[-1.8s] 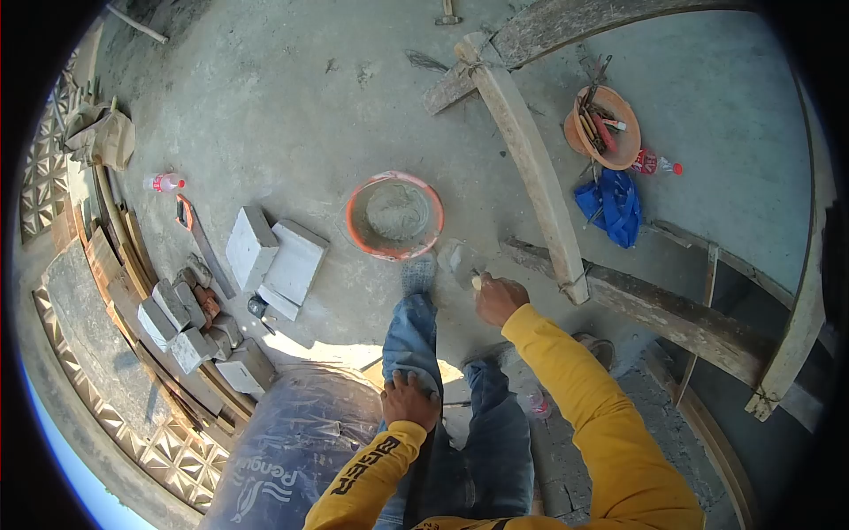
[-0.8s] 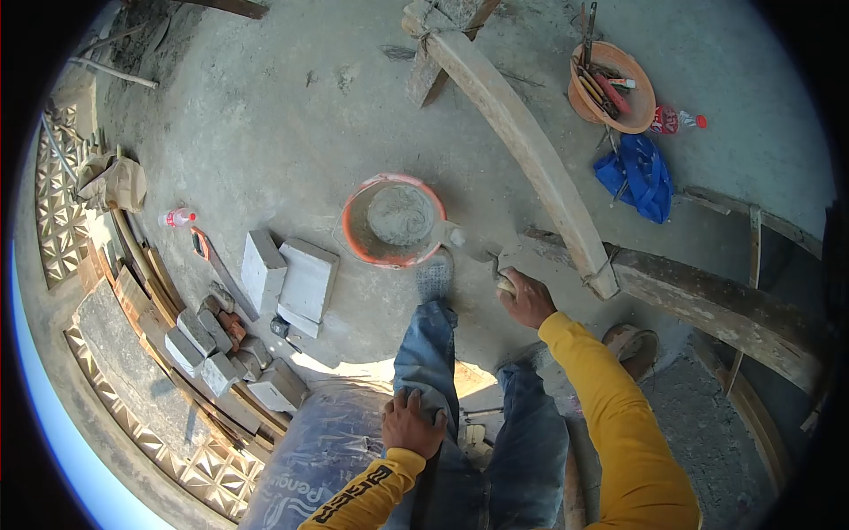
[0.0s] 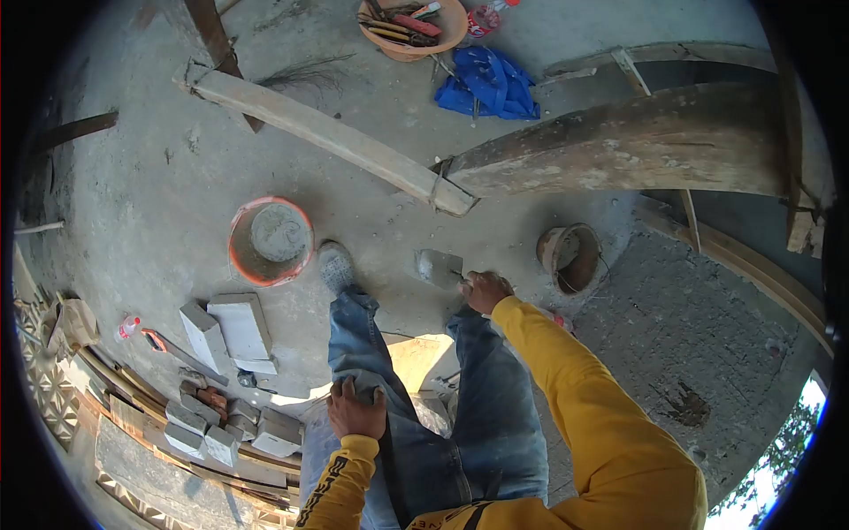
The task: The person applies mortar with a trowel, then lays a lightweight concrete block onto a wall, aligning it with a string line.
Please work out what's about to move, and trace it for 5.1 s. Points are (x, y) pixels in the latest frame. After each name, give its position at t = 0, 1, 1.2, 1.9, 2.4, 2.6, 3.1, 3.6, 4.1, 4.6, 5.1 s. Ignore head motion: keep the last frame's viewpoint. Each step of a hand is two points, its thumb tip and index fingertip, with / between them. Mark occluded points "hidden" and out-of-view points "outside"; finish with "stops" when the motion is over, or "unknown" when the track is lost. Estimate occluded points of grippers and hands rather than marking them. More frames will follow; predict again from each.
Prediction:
steel trowel with wooden handle: (446, 270) (631, 271) (675, 313) (773, 463) hidden (796, 421) (755, 416) (764, 399) (761, 402) (768, 379) hidden
small mortar bucket with wire handle: (570, 257) (570, 257) (570, 257) (655, 370) (709, 342) (689, 304) (682, 316) (680, 319) (685, 316) (688, 312) (687, 303)
left hand: (379, 392)/(349, 378) (467, 391)/(440, 375) (545, 398)/(531, 369) (734, 510)/(759, 466) (779, 442)/(790, 419) (789, 394)/(789, 380) (787, 371)/(781, 368) (787, 370)/(780, 365) (790, 362)/(783, 361) (792, 358)/(785, 356) (792, 344)/(785, 342)
right hand: (463, 288)/(472, 281) (618, 279)/(612, 278) (662, 325)/(655, 322) (763, 488)/(764, 475) unknown

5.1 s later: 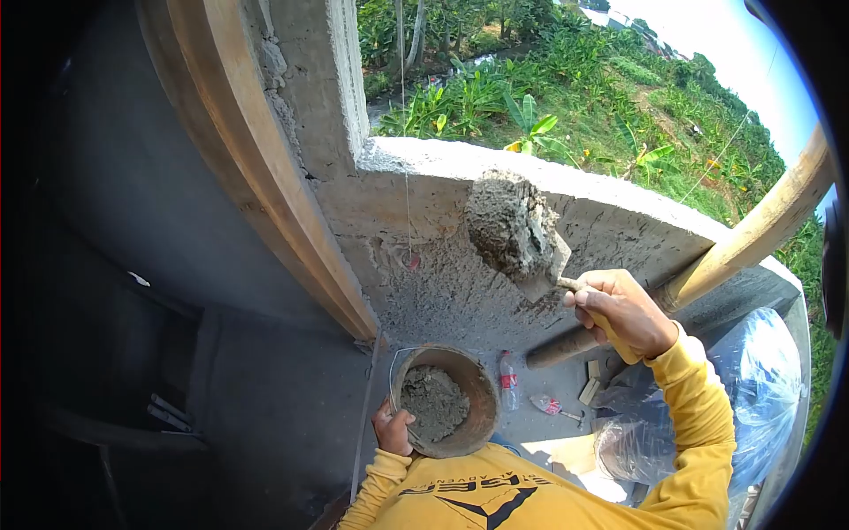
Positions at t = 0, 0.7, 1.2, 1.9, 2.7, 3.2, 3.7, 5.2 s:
steel trowel with wooden handle: (533, 254) (489, 102) (433, 131) (491, 150) (609, 205) (570, 308) (467, 423) (540, 395)
small mortar bucket with wire handle: (443, 401) (438, 387) (437, 387) (441, 386) (447, 389) (450, 398) (465, 406) (490, 399)
left hand: (406, 417)/(407, 390) (401, 403)/(402, 380) (401, 403)/(403, 385) (408, 401)/(407, 376) (410, 395)/(415, 372) (414, 400)/(422, 377) (439, 413)/(446, 384) (465, 408)/(468, 378)
right hand: (577, 294)/(577, 314) (541, 92)/(550, 101) (473, 110)/(482, 115) (535, 139)/(538, 145) (651, 229)/(657, 233) (609, 347)/(624, 344) (484, 439)/(496, 442) (571, 410)/(573, 415)

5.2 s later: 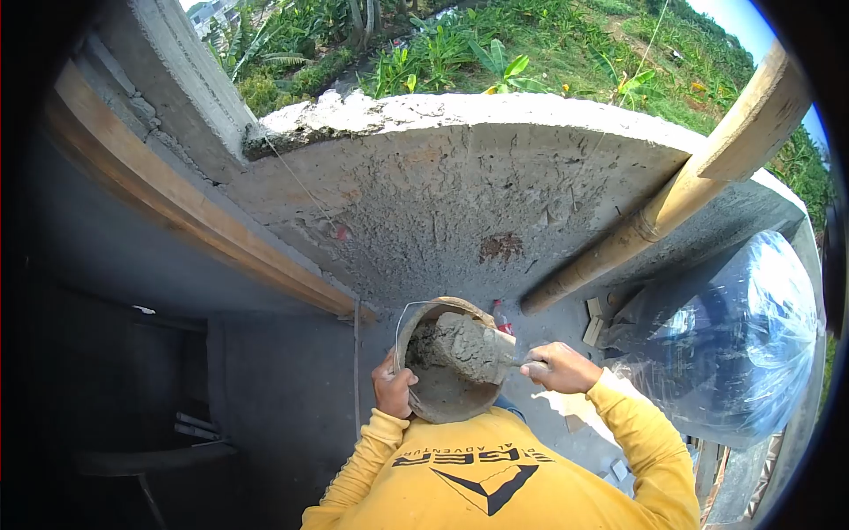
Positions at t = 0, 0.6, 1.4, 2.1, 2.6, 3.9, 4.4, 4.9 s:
steel trowel with wooden handle: (488, 355) (438, 40) (364, 104) (490, 266) (462, 333) (522, 270) (541, 77) (543, 112)
small mortar bucket with wire handle: (448, 360) (425, 332) (410, 317) (430, 318) (449, 327) (442, 326) (449, 330) (442, 324)
left hand: (409, 375)/(411, 343) (384, 342)/(390, 317) (373, 318)/(384, 297) (393, 318)/(403, 297) (410, 331)/(421, 302) (400, 326)/(411, 306) (405, 332)/(414, 308) (398, 323)/(410, 297)
right hand: (525, 370)/(533, 375) (487, 85)/(497, 67) (394, 80)/(429, 94) (530, 300)/(546, 292) (481, 364)/(487, 357) (562, 300)/(575, 323) (580, 126)/(594, 116) (596, 104)/(618, 146)

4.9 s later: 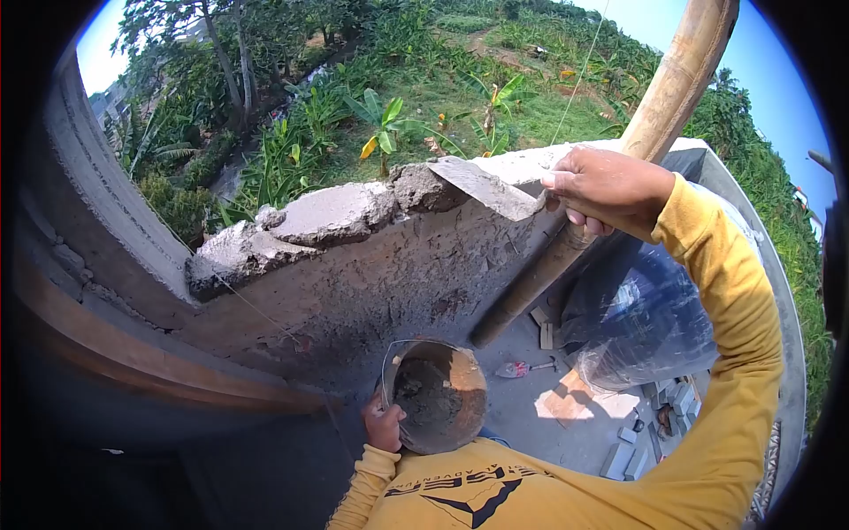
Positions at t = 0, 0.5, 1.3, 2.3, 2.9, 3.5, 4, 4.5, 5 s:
steel trowel with wooden handle: (497, 193) (496, 174) (455, 221) (466, 389) (484, 393) (498, 345) (540, 138) (543, 179) (444, 187)
small mortar bucket with wire handle: (435, 396) (424, 397) (439, 395) (455, 390) (461, 384) (437, 386) (438, 385) (423, 389) (416, 391)
left hand: (396, 410)/(394, 383) (383, 412)/(384, 387) (404, 415)/(398, 387) (423, 407)/(421, 379) (435, 403)/(431, 370) (396, 397)/(395, 373) (396, 394)/(399, 374) (381, 392)/(386, 375) (374, 398)/(380, 377)
right hand: (546, 178)/(567, 207) (536, 159)/(563, 176) (481, 276)/(486, 262) (494, 409)/(494, 401) (512, 410)/(522, 406) (537, 359)/(548, 370) (585, 178)/(588, 173) (590, 179)/(601, 218) (475, 169)/(513, 210)

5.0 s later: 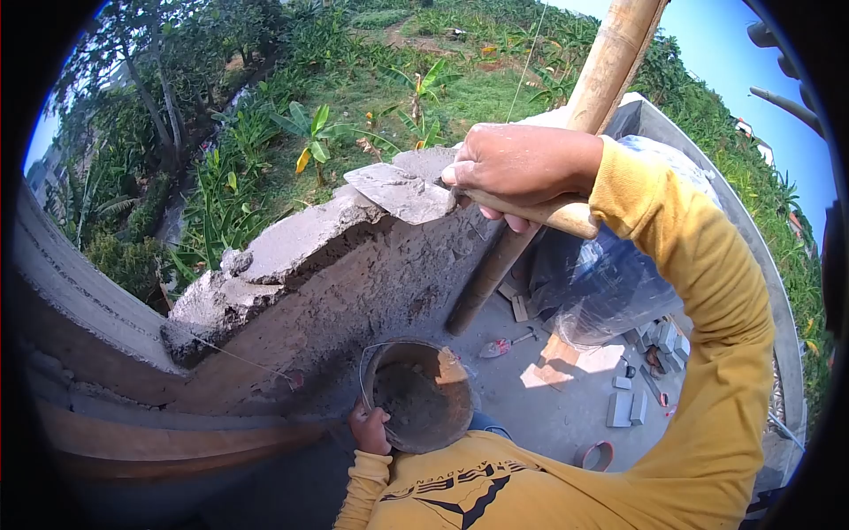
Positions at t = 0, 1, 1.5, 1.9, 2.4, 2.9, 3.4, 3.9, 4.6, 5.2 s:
steel trowel with wooden handle: (417, 196) (460, 206) (467, 353) (442, 401) (454, 386) (447, 405) (333, 196) (252, 221) (235, 269) (330, 165)
small mortar bucket with wire handle: (418, 396) (435, 388) (447, 385) (432, 391) (431, 392) (428, 391) (399, 413) (374, 424) (382, 411) (388, 408)
left hand: (381, 414)/(379, 392) (402, 413)/(395, 392) (422, 410)/(409, 385) (420, 418)/(401, 391) (417, 422)/(398, 392) (413, 420)/(396, 393) (380, 441)/(362, 418) (359, 447)/(346, 427) (361, 438)/(353, 421) (368, 437)/(356, 417)
right hand: (446, 172)/(490, 206) (476, 259)/(480, 265) (502, 356)/(507, 350) (474, 404)/(480, 394) (490, 379)/(493, 372) (477, 400)/(489, 395) (428, 251)/(425, 244) (295, 179)/(314, 183) (256, 212)/(271, 210) (418, 199)/(425, 176)

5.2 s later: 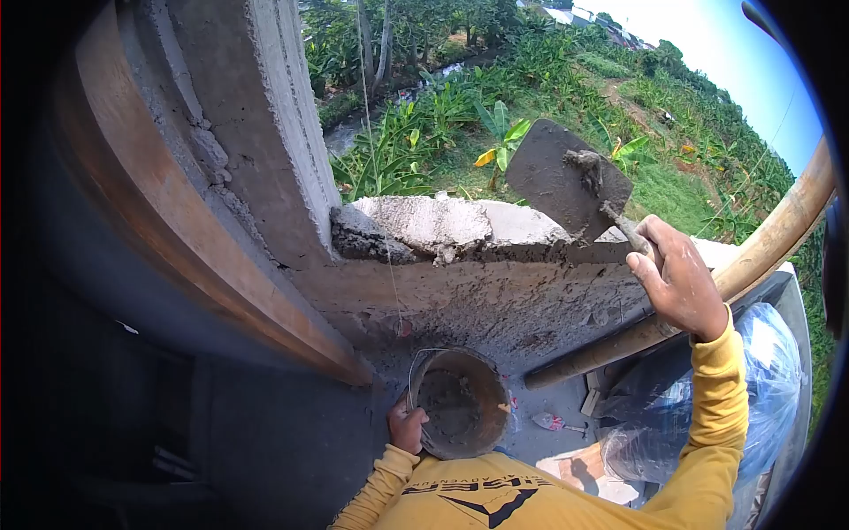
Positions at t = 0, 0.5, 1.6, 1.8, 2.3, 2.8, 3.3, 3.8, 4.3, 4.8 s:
steel trowel with wooden handle: (578, 189) (444, 286) (416, 179) (447, 191) (613, 210) (585, 192) (555, 394) (527, 432) (568, 430) (561, 410)
small mortar bucket with wire handle: (456, 403) (434, 417) (478, 417) (462, 415) (470, 410) (478, 408) (498, 414) (530, 422) (568, 429) (554, 409)
left hand: (421, 413)/(424, 391) (416, 415)/(420, 393) (443, 417)/(452, 396) (424, 418)/(434, 397) (430, 409)/(439, 393) (440, 407)/(450, 389) (467, 414)/(474, 395) (501, 434)/(506, 405) (551, 440)/(550, 428) (528, 416)/(532, 398)
right hand: (627, 258)/(638, 244) (460, 359)/(466, 345) (467, 221)/(483, 219) (498, 228)/(506, 226) (655, 234)/(659, 234) (646, 224)/(648, 218) (589, 428)/(595, 418) (543, 456)/(549, 456) (574, 451)/(578, 453) (569, 435)/(575, 431)

